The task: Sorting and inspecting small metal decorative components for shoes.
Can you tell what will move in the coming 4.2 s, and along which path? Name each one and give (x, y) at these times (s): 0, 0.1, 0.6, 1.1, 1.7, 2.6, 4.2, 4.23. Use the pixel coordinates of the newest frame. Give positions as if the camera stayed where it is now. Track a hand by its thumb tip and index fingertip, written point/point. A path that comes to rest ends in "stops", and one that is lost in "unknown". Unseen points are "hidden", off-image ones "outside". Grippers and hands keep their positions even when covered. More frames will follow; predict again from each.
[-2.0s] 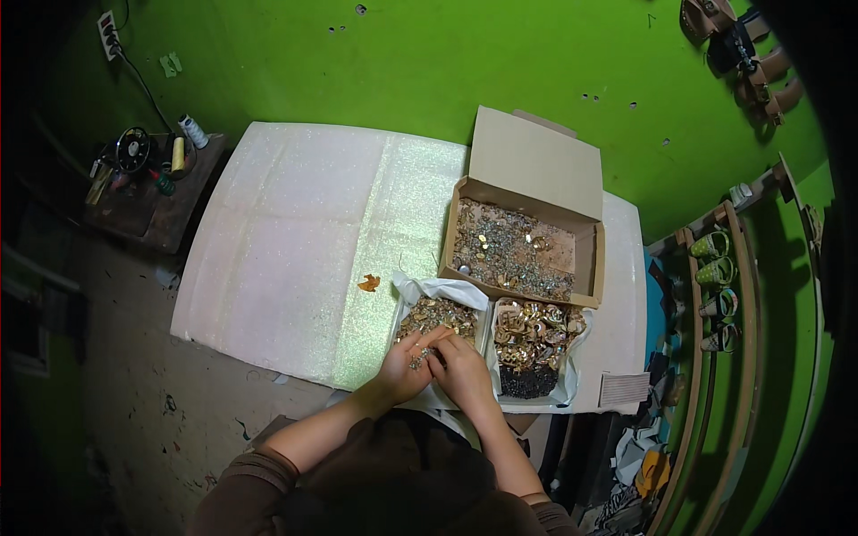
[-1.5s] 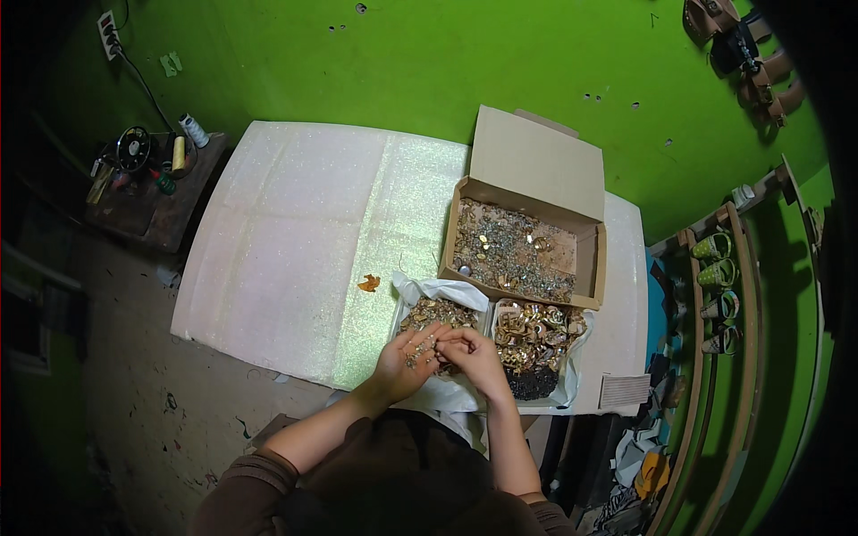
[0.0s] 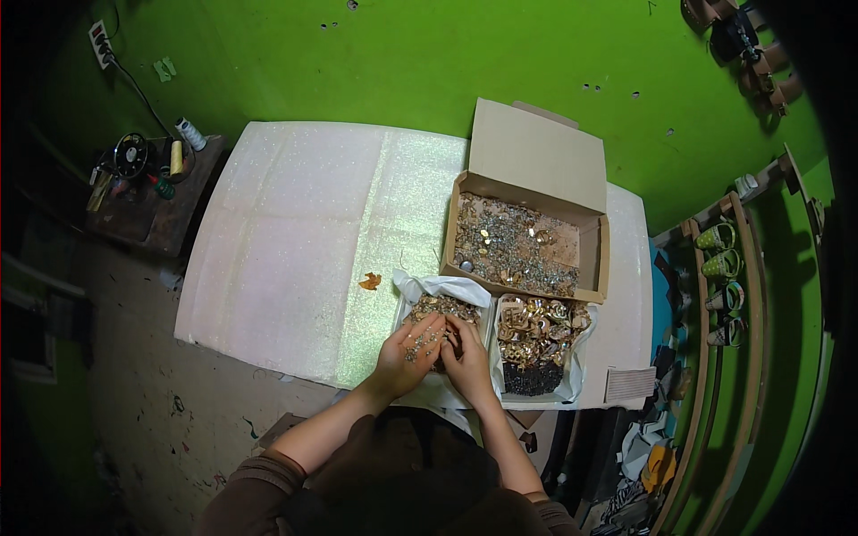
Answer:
handful of small metal ornaments: (418, 347) (419, 347) (425, 352) (430, 353) (434, 341) (429, 334) (455, 326) (454, 326)
left hand: (409, 321)/(435, 315) (410, 321)/(436, 315) (436, 339)/(452, 329) (435, 350)/(449, 331) (419, 326)/(439, 310) (421, 304)/(448, 297) (403, 299)/(424, 284) (402, 299)/(423, 284)
right hand: (451, 340)/(452, 315) (447, 337)/(450, 314) (466, 325)/(445, 317) (465, 325)/(445, 318) (464, 324)/(445, 319) (472, 324)/(451, 306) (473, 305)/(448, 302) (472, 305)/(447, 302)

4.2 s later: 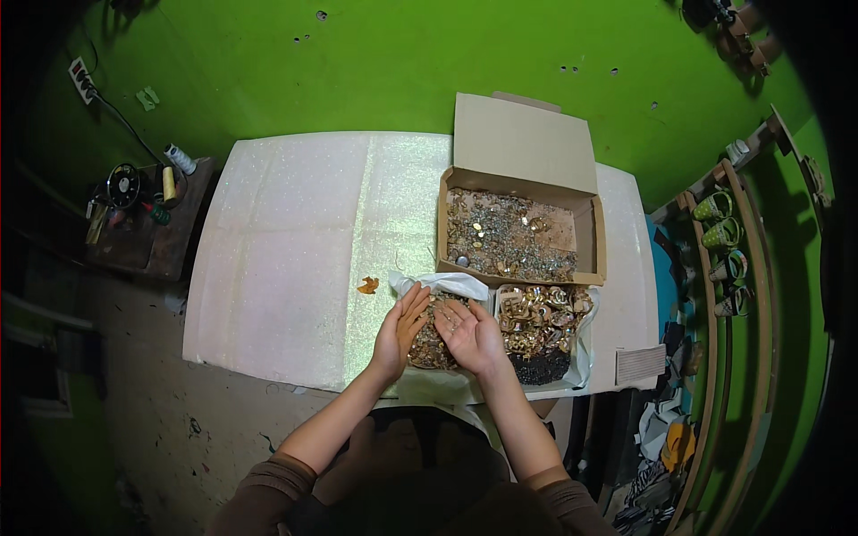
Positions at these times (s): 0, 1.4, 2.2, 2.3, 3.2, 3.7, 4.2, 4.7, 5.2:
left hand: (398, 300)/(419, 283) (397, 301)/(419, 284) (453, 331)/(456, 291) (455, 333)/(448, 292) (463, 287)/(467, 263) (491, 258)/(491, 242) (476, 244)/(476, 232) stops
right hand: (470, 299)/(445, 299) (418, 355)/(435, 319) (467, 311)/(429, 306) (504, 306)/(451, 292) (559, 287)/(546, 272) (539, 272)/(524, 252) (504, 287)/(483, 286) (511, 285)/(500, 285) (518, 281)/(504, 277)

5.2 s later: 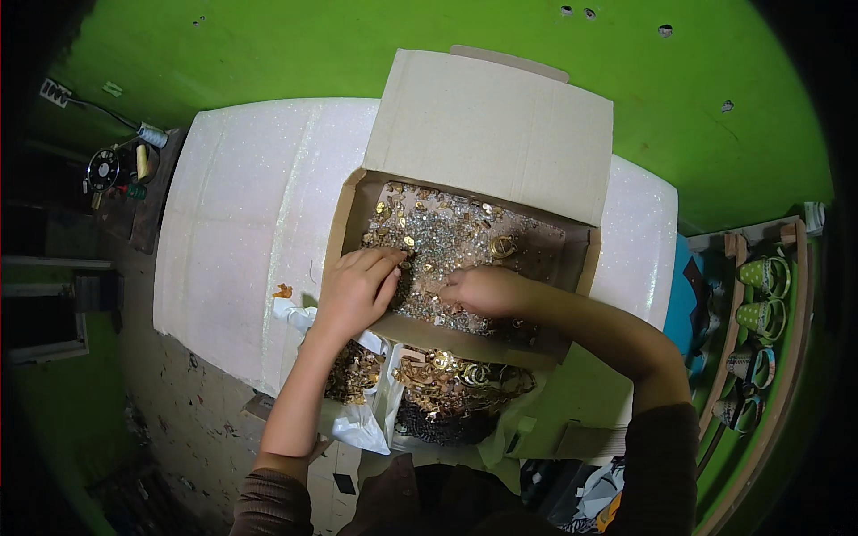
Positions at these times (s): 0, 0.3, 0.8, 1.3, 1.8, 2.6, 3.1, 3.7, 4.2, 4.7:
handful of small metal ornaments: hidden (461, 278) (417, 293) (397, 281) (398, 282) (393, 321) (325, 365) (311, 368) (313, 363) (315, 355)
left hand: (395, 274)/(401, 256) (398, 246)/(428, 240) (407, 249)/(436, 240) (386, 248)/(411, 230) (387, 250)/(413, 234) (385, 285)/(416, 271) (322, 334)/(343, 332) (311, 345)/(337, 339) (310, 338)/(333, 329) (310, 330)/(334, 319)
right hand: (466, 309)/(450, 300) (460, 303)/(449, 291) (438, 291)/(412, 282) (485, 325)/(455, 295) (487, 312)/(484, 307) (428, 354)/(423, 341) (307, 365)/(304, 352) (316, 387)/(315, 373) (353, 374)/(351, 358) (351, 374)/(347, 346)

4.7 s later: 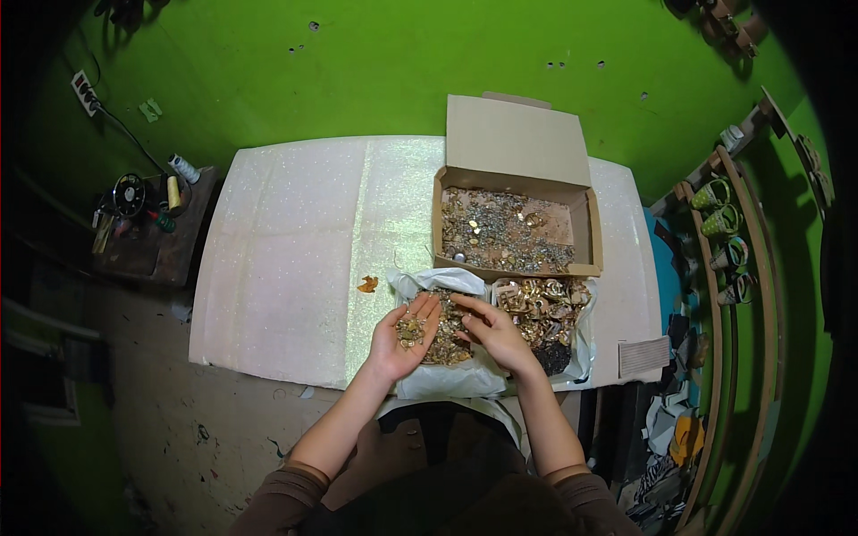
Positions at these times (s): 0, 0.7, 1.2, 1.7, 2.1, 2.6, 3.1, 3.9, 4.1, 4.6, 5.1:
handful of small metal ornaments: (409, 331) (409, 337) (409, 336) (406, 338) (409, 339) (410, 340) (408, 336) (397, 341) (394, 342) (405, 339) (403, 336)
right hand: (463, 318)/(452, 298) (420, 336)/(423, 327) (451, 318)/(453, 311) (438, 332)/(436, 323) (431, 328)/(433, 315) (434, 323)/(435, 309) (419, 339)/(427, 328) (433, 332)/(433, 322) (421, 344)/(422, 329) (411, 366)/(412, 353) (413, 362)/(415, 349)

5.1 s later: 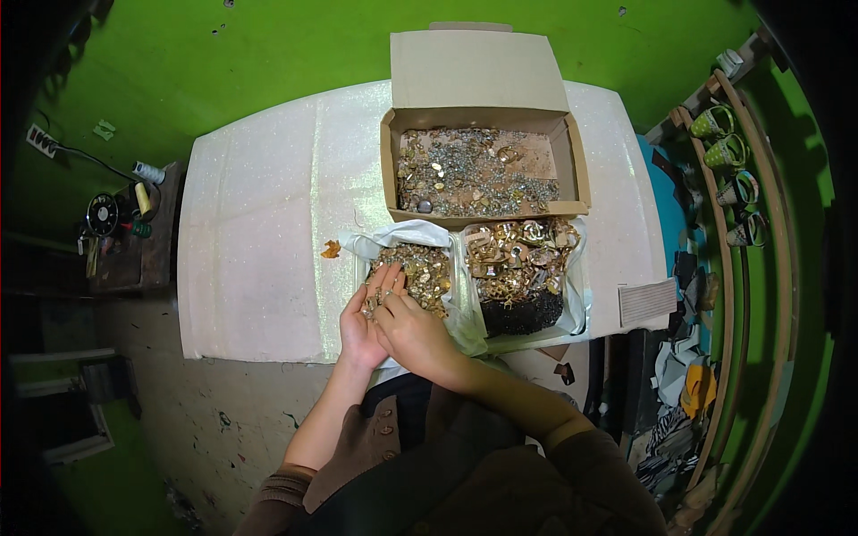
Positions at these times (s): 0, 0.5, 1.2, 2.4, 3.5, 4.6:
handful of small metal ornaments: (373, 301) (370, 298) (393, 306) (385, 306) (383, 297) (386, 304)
right hand: (382, 330)/(382, 316) (408, 306)/(403, 296) (423, 293)/(422, 281) (399, 307)/(397, 295) (401, 283)/(397, 275) (399, 310)/(400, 302)

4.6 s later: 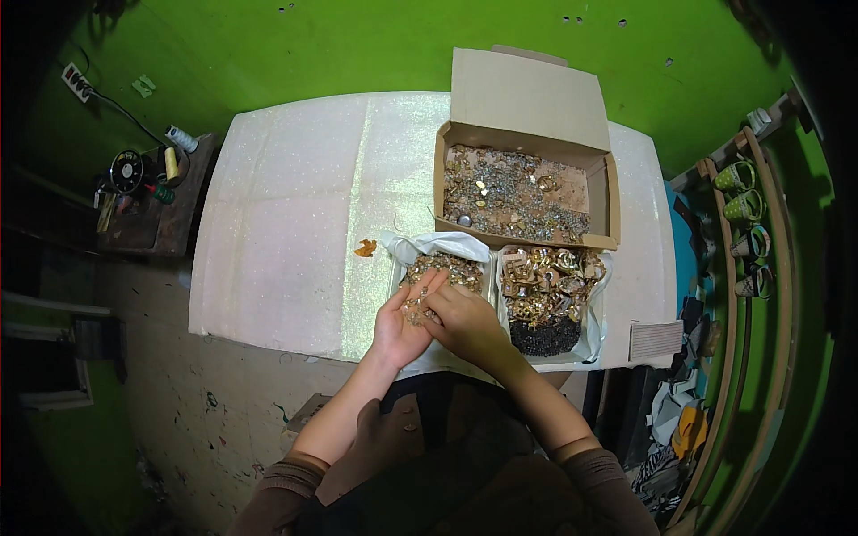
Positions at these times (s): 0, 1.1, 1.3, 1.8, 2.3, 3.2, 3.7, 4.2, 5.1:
handful of small metal ornaments: (416, 310) (418, 310) (416, 308) (419, 297) (433, 301) (414, 297) hidden hidden hidden
left hand: (405, 282)/(435, 268) (407, 284)/(434, 269) (404, 283)/(428, 269) (405, 273)/(429, 256) (420, 270)/(445, 256) (401, 267)/(425, 251) (411, 268)/(432, 253) (398, 274)/(420, 250) (428, 299)/(444, 282)
right hand: (431, 317)/(433, 310) (436, 313)/(438, 319) (447, 304)/(461, 310) (462, 282)/(444, 279) (454, 276)/(432, 271) (472, 274)/(451, 266) (474, 279)/(454, 272) (428, 307)/(438, 267) (463, 330)/(451, 309)

